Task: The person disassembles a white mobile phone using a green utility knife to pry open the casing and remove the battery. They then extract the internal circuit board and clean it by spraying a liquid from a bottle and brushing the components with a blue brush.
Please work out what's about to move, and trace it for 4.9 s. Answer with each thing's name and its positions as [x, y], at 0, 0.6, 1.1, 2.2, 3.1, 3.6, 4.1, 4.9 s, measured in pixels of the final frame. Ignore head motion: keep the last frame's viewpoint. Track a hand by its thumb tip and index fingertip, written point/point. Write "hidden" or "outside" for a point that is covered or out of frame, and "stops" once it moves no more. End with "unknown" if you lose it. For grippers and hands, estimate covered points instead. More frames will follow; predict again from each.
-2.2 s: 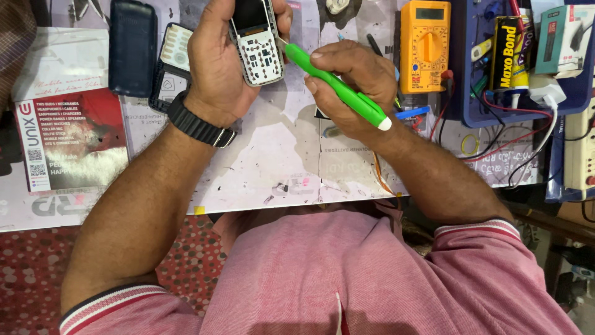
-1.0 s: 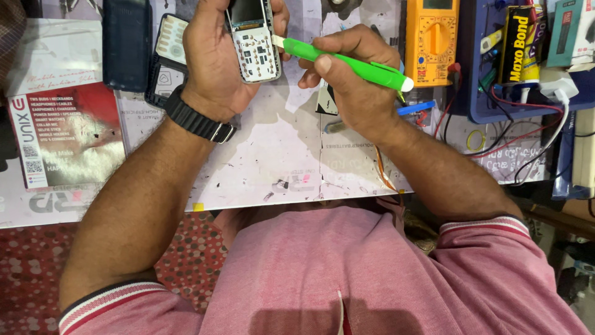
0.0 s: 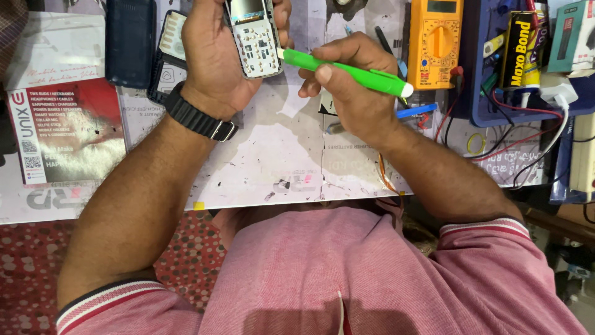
white mobile phone body: [254, 34] [261, 34] [273, 32] [265, 31] stops
green utility knife: [345, 73] [345, 90] [323, 104] [314, 113] [304, 115] [299, 113] [293, 114] [302, 116]
left hand: outside/[265, 3] outside/[275, 3] outside/[280, 5] outside/[272, 11] outside/[272, 12] outside/[265, 2] outside/[261, 8] outside/[266, 5]
right hand: [324, 71]/[321, 58] [322, 77]/[331, 62] [299, 93]/[306, 78] [297, 97]/[303, 86] [291, 100]/[287, 91] [288, 104]/[281, 90] [284, 108]/[272, 93] [293, 118]/[281, 97]

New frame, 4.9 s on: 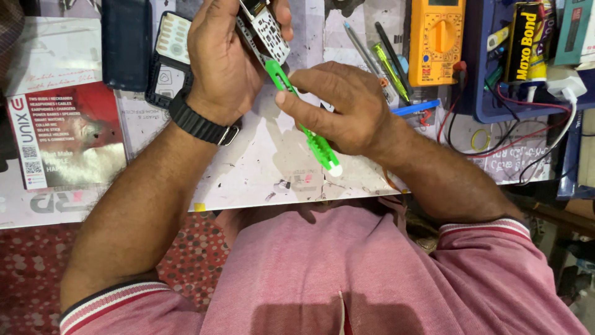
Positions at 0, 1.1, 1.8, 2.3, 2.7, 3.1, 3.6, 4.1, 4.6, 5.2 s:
white mobile phone body: [261, 27] [256, 28] [269, 22] [274, 17] [279, 22] [284, 27] [278, 41] [287, 49] [286, 39] [261, 34]
green utility knife: [301, 115] [344, 55] [325, 8] stops
left hand: outside outside outside outside outside outside outside outside/[310, 9] [248, 2]/[302, 11] outside/[280, 12]
right hand: [294, 116]/[280, 95] [354, 53]/[339, 44] [273, 80]/[296, 36] [280, 77]/[298, 22] [281, 74]/[303, 27] [283, 74]/[306, 34] [295, 64]/[324, 22] [294, 66]/[317, 19] [295, 78]/[314, 68] [295, 66]/[295, 59]

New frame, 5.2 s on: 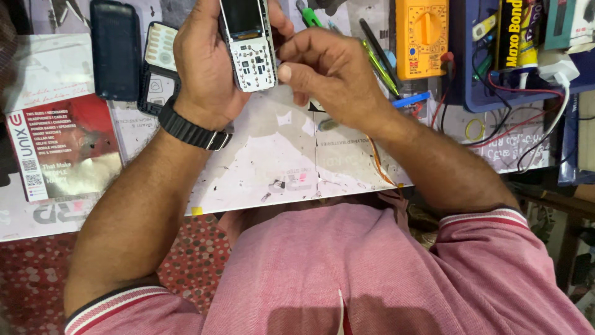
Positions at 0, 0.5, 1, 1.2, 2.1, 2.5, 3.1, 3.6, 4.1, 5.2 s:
white mobile phone body: [248, 39] [240, 43] [236, 42] [233, 41] [231, 39] [233, 36] [232, 34] [233, 33] [246, 42] [253, 50]
green utility knife: [313, 22] [313, 22] [319, 41] [333, 31] [318, 98] [322, 87] [320, 83] [330, 59] [346, 82] [331, 98]
left hand: outside/[266, 16] outside/[251, 10] outside/[245, 8] outside/[243, 7] outside/[242, 6] outside/[242, 11] outside outside outside/[273, 8] outside/[280, 26]
right hand: [284, 68]/[284, 61] [344, 55]/[356, 45] [323, 55]/[338, 46] [338, 44]/[348, 44] [298, 83]/[303, 71] [300, 77]/[303, 61] [304, 77]/[307, 60] [323, 55]/[316, 45] [332, 80]/[338, 56] [325, 96]/[334, 79]

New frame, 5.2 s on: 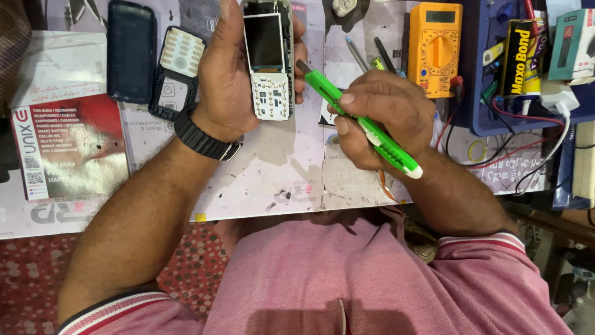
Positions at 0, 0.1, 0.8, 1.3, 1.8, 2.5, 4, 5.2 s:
white mobile phone body: [269, 61] [270, 62] [276, 63] [279, 68] [282, 67] [270, 62] [294, 60] [283, 52]
green utility knife: [362, 122] [363, 124] [358, 113] [359, 106] [354, 104] [367, 66] [349, 100] [317, 120]
left hand: outside/[296, 39] [217, 4]/[297, 42] [237, 17]/[300, 42] [248, 32]/[298, 38] [253, 28]/[299, 37] outside/[296, 29] [268, 28]/[308, 18] [265, 31]/[291, 11]
right hand: [339, 112]/[352, 97] [340, 112]/[351, 100] [335, 97]/[344, 85] [338, 90]/[348, 78] [334, 85]/[342, 76] [352, 61]/[352, 47] [324, 89]/[337, 76] [304, 115]/[302, 95]

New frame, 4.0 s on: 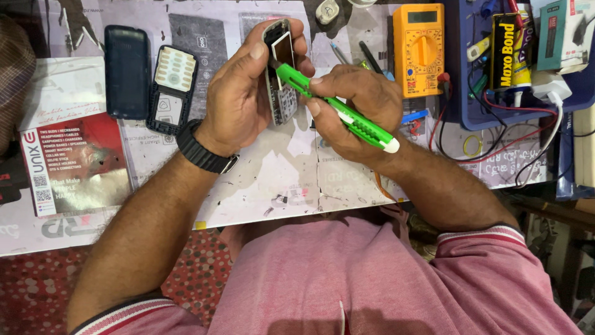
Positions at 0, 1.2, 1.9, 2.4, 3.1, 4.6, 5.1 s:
white mobile phone body: [282, 72] [271, 65] [271, 65] [270, 66] [278, 96] [279, 123] [278, 121]
green utility knife: [336, 107] [306, 128] [330, 111] [331, 111] [404, 65] [392, 78] [377, 71]
left hand: [254, 44]/[293, 31] [252, 47]/[276, 26] [240, 42]/[280, 24] [235, 36]/[283, 25] [273, 76]/[313, 66] [289, 102]/[312, 114] [291, 105]/[313, 107]
right hand: [311, 98]/[321, 84] [295, 123]/[288, 105] [307, 105]/[314, 88] [308, 105]/[317, 88] [363, 78]/[371, 54] [362, 99]/[363, 82] [355, 91]/[356, 78]

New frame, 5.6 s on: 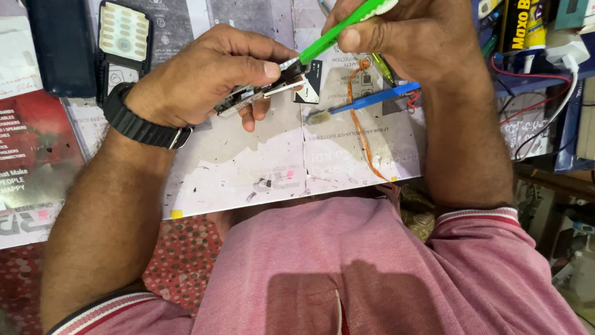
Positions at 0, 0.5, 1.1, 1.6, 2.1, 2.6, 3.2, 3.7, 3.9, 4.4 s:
white mobile phone body: [258, 90] [258, 83] [257, 82] [255, 84] [256, 86] [248, 65] [242, 21] [245, 20] [244, 19] [219, 21]
green utility knife: [349, 22] [363, 20] [390, 39] [372, 42] [346, 25] [341, 40] [319, 18] [319, 18] hidden hidden
phone circuit board with screen: hidden hidden hidden hidden hidden hidden [252, 33] [258, 37] [260, 43] [268, 27]
left hand: [276, 73]/[298, 69] [268, 61]/[293, 64] [264, 51]/[290, 68] [266, 53]/[292, 71] [267, 73]/[291, 69] [250, 55]/[274, 50] [246, 20]/outside [251, 23]/outside [251, 24]/outside outside
right hand: [349, 41]/[346, 17] [342, 48]/[346, 27] [355, 53]/[350, 37] [336, 58]/[336, 41] [335, 48]/[337, 29] [351, 64]/[362, 48] [253, 89]/outside [258, 40]/[254, 9] [267, 29]/[260, 19] [284, 15]/[281, 3]

